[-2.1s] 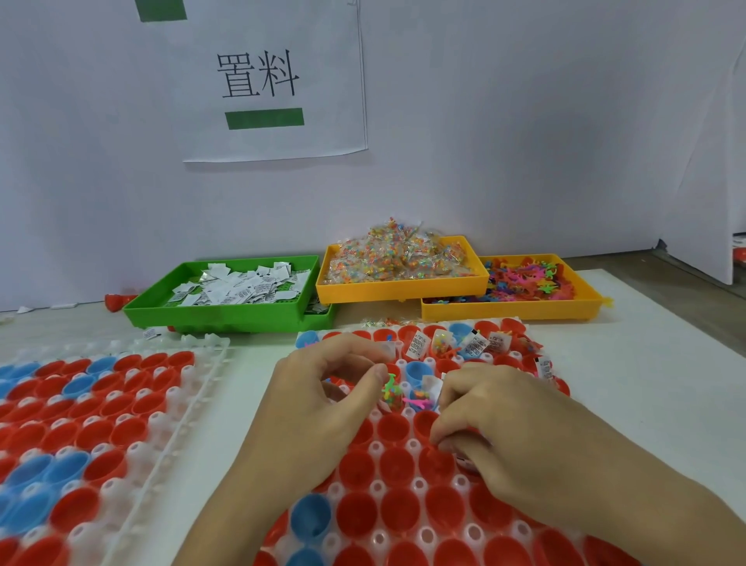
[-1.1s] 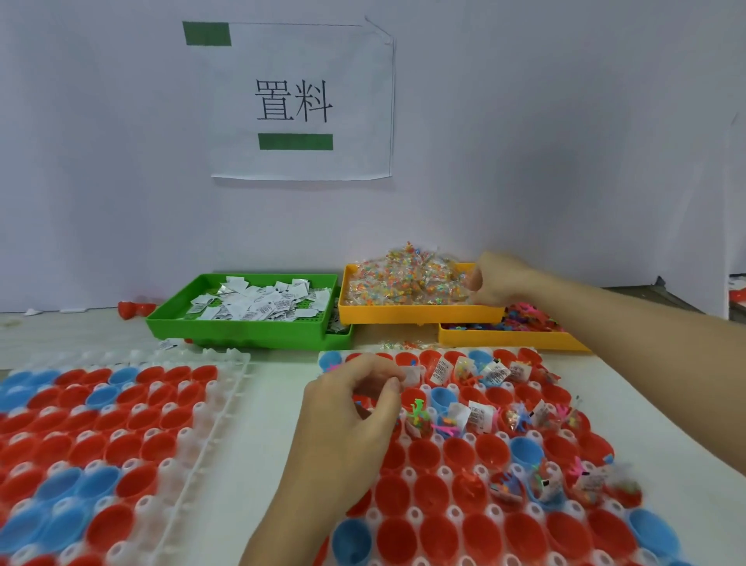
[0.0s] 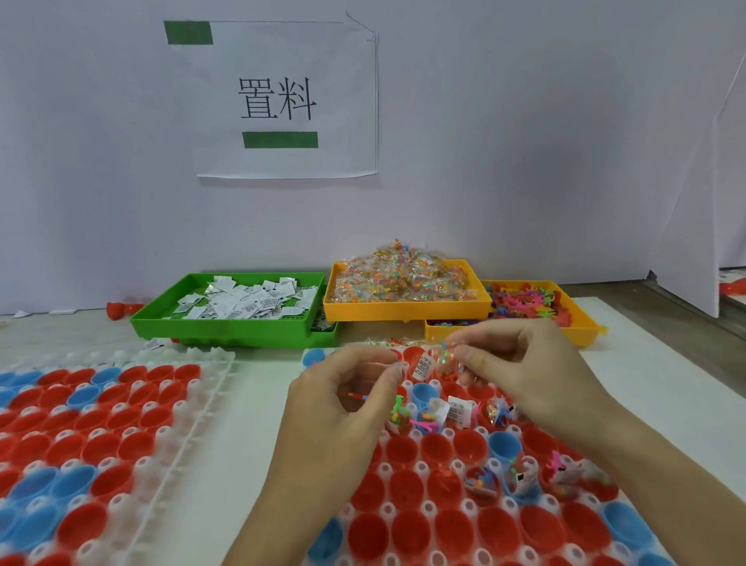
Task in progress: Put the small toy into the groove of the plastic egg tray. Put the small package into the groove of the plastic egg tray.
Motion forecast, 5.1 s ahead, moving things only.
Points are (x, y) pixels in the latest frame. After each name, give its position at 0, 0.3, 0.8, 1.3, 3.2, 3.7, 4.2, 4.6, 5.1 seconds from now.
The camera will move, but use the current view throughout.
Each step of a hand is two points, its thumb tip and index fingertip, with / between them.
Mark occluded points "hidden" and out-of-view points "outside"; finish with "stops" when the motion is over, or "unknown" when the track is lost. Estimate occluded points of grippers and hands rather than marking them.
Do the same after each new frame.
clear packet of colorful candy: (449, 357) (433, 382) (424, 389) (415, 403) hidden (443, 491) stops
small white printed packet: hidden hidden hidden hidden hidden hidden hidden (292, 278) (436, 386)
left hand: (400, 369)/(410, 363) (435, 395)/(443, 396) (422, 396)/(435, 400) (447, 403)/(454, 397) unknown
right hand: (453, 350)/(442, 341) (439, 381)/(433, 378) (430, 391)/(432, 393) (429, 388)/(426, 385) unknown

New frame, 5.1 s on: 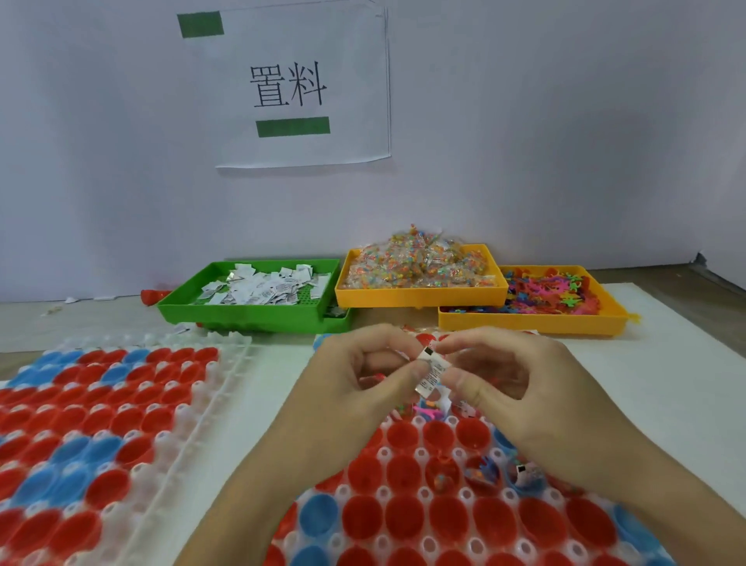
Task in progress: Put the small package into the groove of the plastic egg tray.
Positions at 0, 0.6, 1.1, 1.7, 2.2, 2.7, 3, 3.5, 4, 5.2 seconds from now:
small white printed packet: (431, 373) (452, 436) (446, 464) (446, 466) (447, 461) (449, 463) stops
left hand: (425, 365)/(427, 367) (449, 457)/(434, 449) (452, 479)/(436, 456) (451, 492)/(457, 469) (444, 481)/(457, 469) (435, 455)/(448, 471) (437, 453)/(446, 463) (438, 466)/(444, 461) (440, 469)/(438, 448) (273, 350)/(293, 346)
right hand: (448, 377)/(428, 350) (442, 412)/(440, 427) (431, 444)/(431, 460) (432, 445)/(427, 455) (434, 441)/(426, 453) (436, 432)/(430, 449) (433, 434)/(428, 446) (429, 451)/(425, 455) (427, 440)/(433, 451) (536, 281)/(536, 273)

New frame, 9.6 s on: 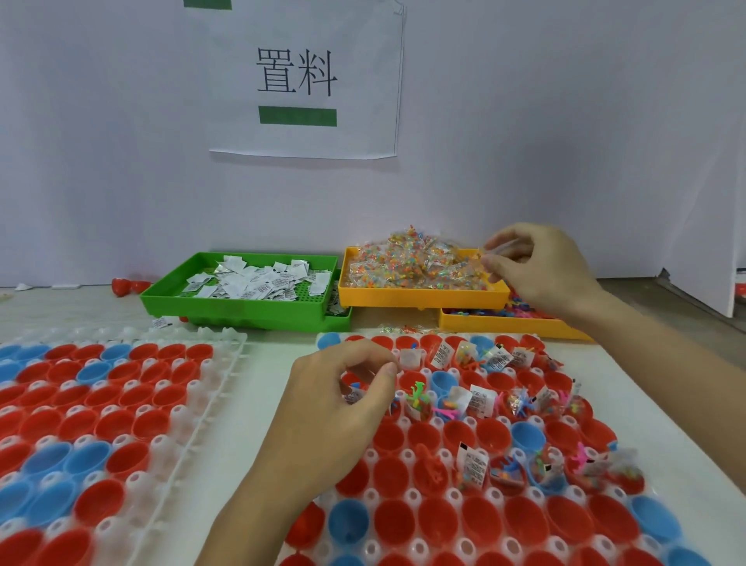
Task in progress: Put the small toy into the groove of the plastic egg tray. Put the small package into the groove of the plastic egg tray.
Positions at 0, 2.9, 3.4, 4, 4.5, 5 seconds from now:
clear packet of colorful candy: (494, 253) (426, 460) (427, 464) (428, 474) stops
left hand: (392, 364)/(412, 373) (444, 474)/(436, 453) (441, 474)/(441, 457) (439, 480)/(430, 440) (281, 285)/(285, 282) (275, 257)/(275, 276)

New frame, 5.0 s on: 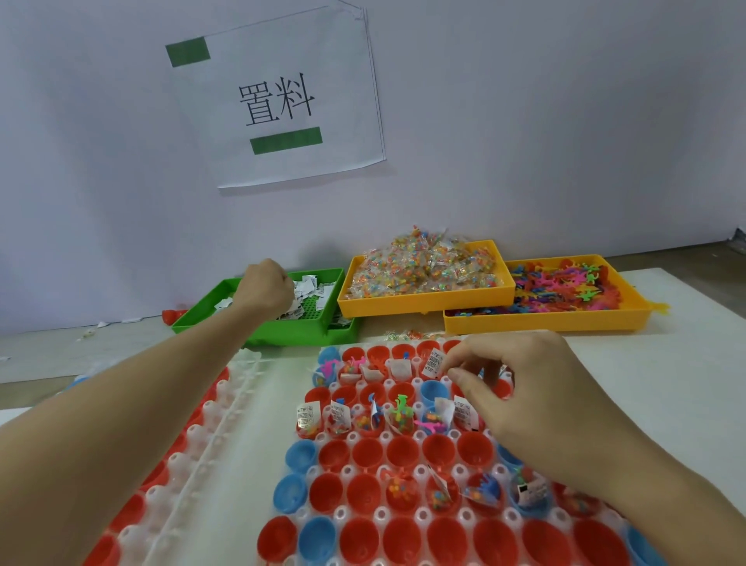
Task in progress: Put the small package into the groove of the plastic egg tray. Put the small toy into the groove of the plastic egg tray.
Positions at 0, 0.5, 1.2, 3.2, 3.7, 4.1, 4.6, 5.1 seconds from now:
small white printed packet: hidden (295, 266) (397, 403) hidden (400, 496) stops
small green plastic toy: (587, 292) (587, 292) (587, 292) (587, 292) (587, 292) (581, 289) (574, 286) (546, 268)
left hand: (280, 278)/(280, 296) (306, 252)/(321, 254) (399, 413)/(395, 397) (329, 373)/(340, 373) (284, 373)/(304, 370) (281, 369)/(302, 366) (282, 368)/(303, 365) (292, 365)/(310, 366)
right hand: (446, 373)/(433, 376) (442, 371)/(424, 371) (399, 388)/(392, 402) unknown

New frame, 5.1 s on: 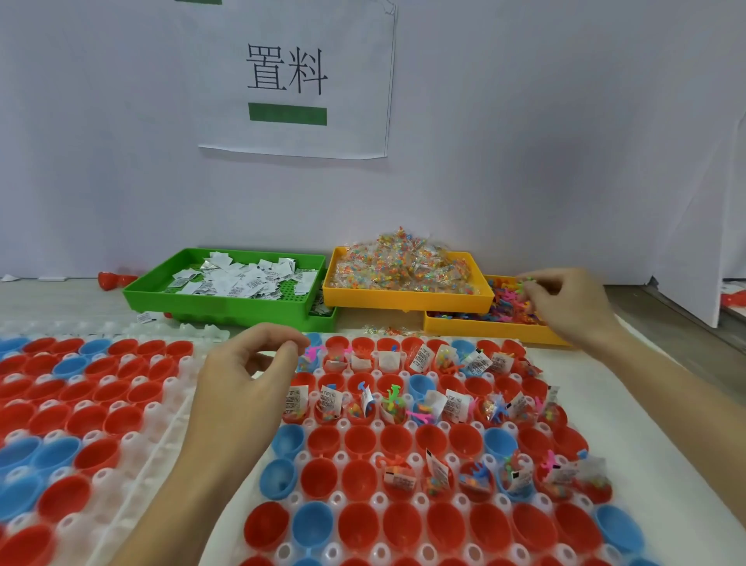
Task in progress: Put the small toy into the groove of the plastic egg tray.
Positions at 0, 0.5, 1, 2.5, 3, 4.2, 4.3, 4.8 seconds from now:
small green plastic toy: (525, 284) (390, 412) (371, 430) (359, 473) stops
clear packet of colorful candy: hidden hidden hidden (388, 277) (419, 296) (359, 460) (357, 467) hidden
left hand: (290, 344)/(315, 346) (389, 403)/(389, 385) (360, 402)/(359, 400) (315, 349)/(328, 355) (326, 342)/(340, 331) (361, 448)/(358, 451) (359, 455)/(356, 458) unknown
right hand: (528, 281)/(515, 286) (390, 395)/(375, 386) (374, 416)/(378, 424) (398, 270)/(406, 288) (428, 286)/(414, 299) (358, 440)/(353, 447) (352, 447)/(349, 457) unknown

